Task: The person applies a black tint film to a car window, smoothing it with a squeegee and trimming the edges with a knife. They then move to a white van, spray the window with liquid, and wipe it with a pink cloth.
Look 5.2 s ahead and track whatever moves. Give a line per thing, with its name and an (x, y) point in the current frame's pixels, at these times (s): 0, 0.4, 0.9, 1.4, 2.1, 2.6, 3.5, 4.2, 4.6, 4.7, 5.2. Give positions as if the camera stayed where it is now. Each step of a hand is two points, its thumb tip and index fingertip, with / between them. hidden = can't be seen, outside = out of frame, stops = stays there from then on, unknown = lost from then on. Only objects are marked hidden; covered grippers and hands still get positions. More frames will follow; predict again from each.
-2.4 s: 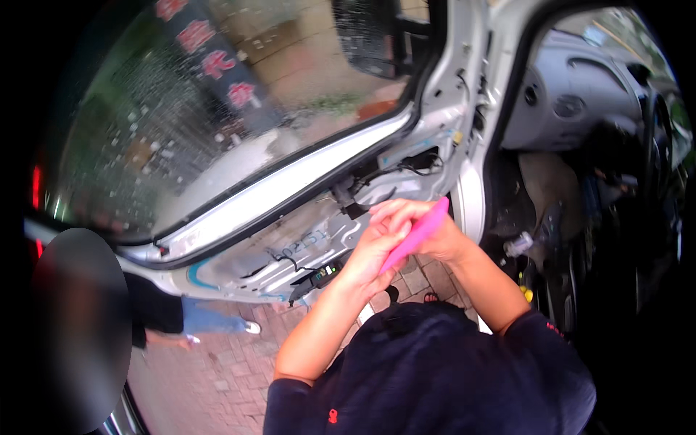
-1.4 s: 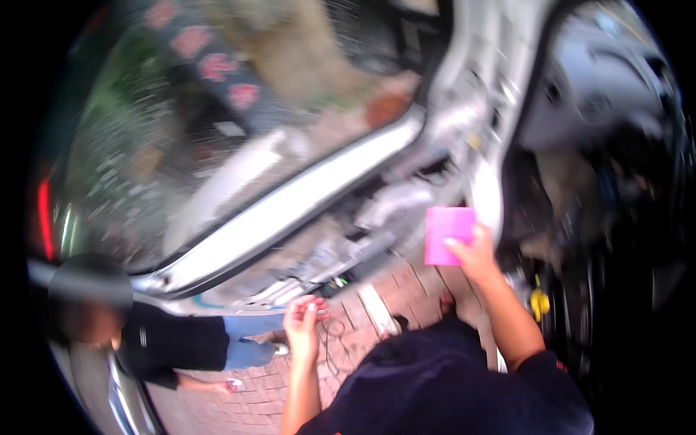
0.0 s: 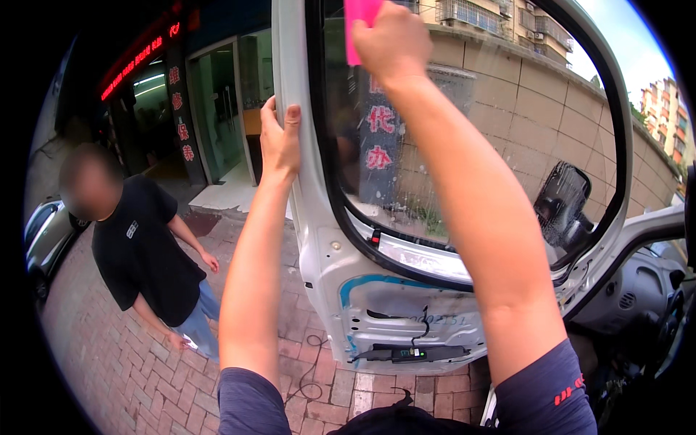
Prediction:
pink squeegee: (361, 26) (495, 131) (532, 121) (355, 110) (419, 105) (555, 218) (453, 205) (355, 173) (434, 336) (458, 384) (465, 414)
left hand: (296, 105)/(277, 101) (250, 99)/(239, 99) (273, 104)/(254, 105) (272, 105)/(269, 104) (277, 98)/(269, 99) (257, 99)/(271, 103) (250, 98)/(260, 105) (270, 96)/(268, 99) (252, 211)/(245, 198) (315, 313)/(309, 303) (405, 367)/(421, 348)
right hand: (361, 23)/(373, 23) (493, 136)/(491, 127) (526, 116)/(528, 111) (356, 115)/(371, 108) (414, 105)/(425, 106) (553, 216)/(553, 210) (449, 214)/(451, 204) (357, 180)/(366, 189) (432, 345)/(428, 332) (456, 386)/(457, 383) (464, 413)/(464, 412)

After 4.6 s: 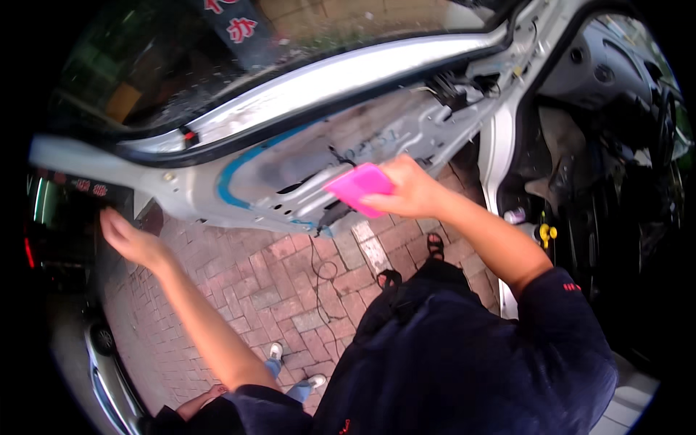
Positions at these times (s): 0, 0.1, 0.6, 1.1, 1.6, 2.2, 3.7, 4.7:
pink squeegee: (361, 189) (444, 214) (471, 238) (475, 224) (521, 141) outside (173, 59) (521, 24)
black window switch panel: (337, 209) (337, 209) (379, 196) (405, 210) (402, 236) (398, 241) (385, 245) (357, 230)
left hand: (115, 215)/(108, 208) (242, 230)/(232, 224) (381, 210)/(385, 182) (403, 217)/(397, 201) (412, 240)/(406, 226) (409, 246)/(404, 231) (404, 248)/(400, 229) (377, 230)/(349, 207)
right hand: (364, 203)/(352, 187) (441, 218)/(442, 211) (470, 238)/(469, 235) (473, 223)/(471, 219) (520, 140)/(518, 137) outside (184, 75)/(193, 68) (516, 34)/(521, 25)

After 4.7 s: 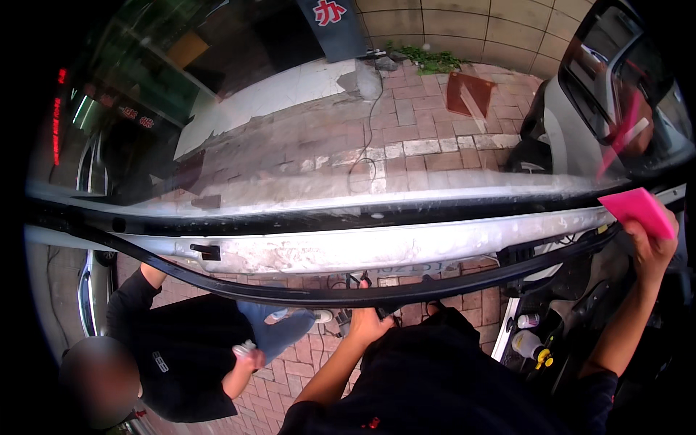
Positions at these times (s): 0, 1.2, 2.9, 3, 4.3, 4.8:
pink squeegee: (639, 212) (188, 186) (505, 368) (503, 368) (478, 393) (477, 385)
black window switch panel: (372, 314) (352, 318) (414, 347) (413, 347) (409, 340) (403, 335)
left hand: (392, 314)/(375, 283) (388, 316)/(383, 274) (421, 339)/(424, 327) (421, 339)/(424, 327) (415, 333)/(419, 321) (411, 329)/(414, 318)
right hand: (626, 224)/(639, 209) (189, 199)/(206, 189) (507, 367)/(507, 367) (505, 368)/(505, 368) (478, 392)/(477, 391) (476, 384)/(478, 381)

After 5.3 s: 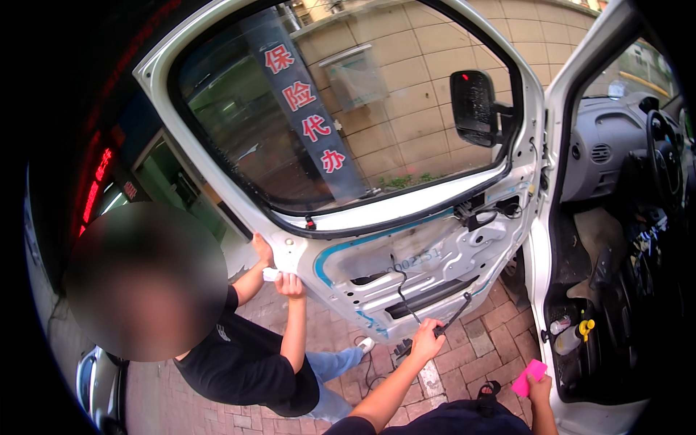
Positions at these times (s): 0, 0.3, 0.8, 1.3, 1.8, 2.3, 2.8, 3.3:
pink squeegee: (530, 377) (530, 379) (530, 377) (528, 389) (584, 359) (597, 345) (635, 347) hidden
black window switch panel: (435, 332) (434, 334) (433, 332) (435, 339) (434, 329) (426, 306) (437, 300) (429, 302)
left hand: (442, 336)/(441, 325) (442, 338)/(441, 326) (443, 337)/(440, 326) (440, 343)/(440, 331) (432, 335)/(437, 319) (426, 324)/(428, 301) (449, 321)/(448, 299) (456, 337)/(457, 315)
right hand: (529, 376)/(528, 375) (530, 377)/(529, 376) (531, 377)/(530, 377) (526, 385)/(531, 380) (582, 364)/(584, 356) (597, 352)/(600, 341) (640, 347)/(640, 344) (639, 347)/(643, 344)

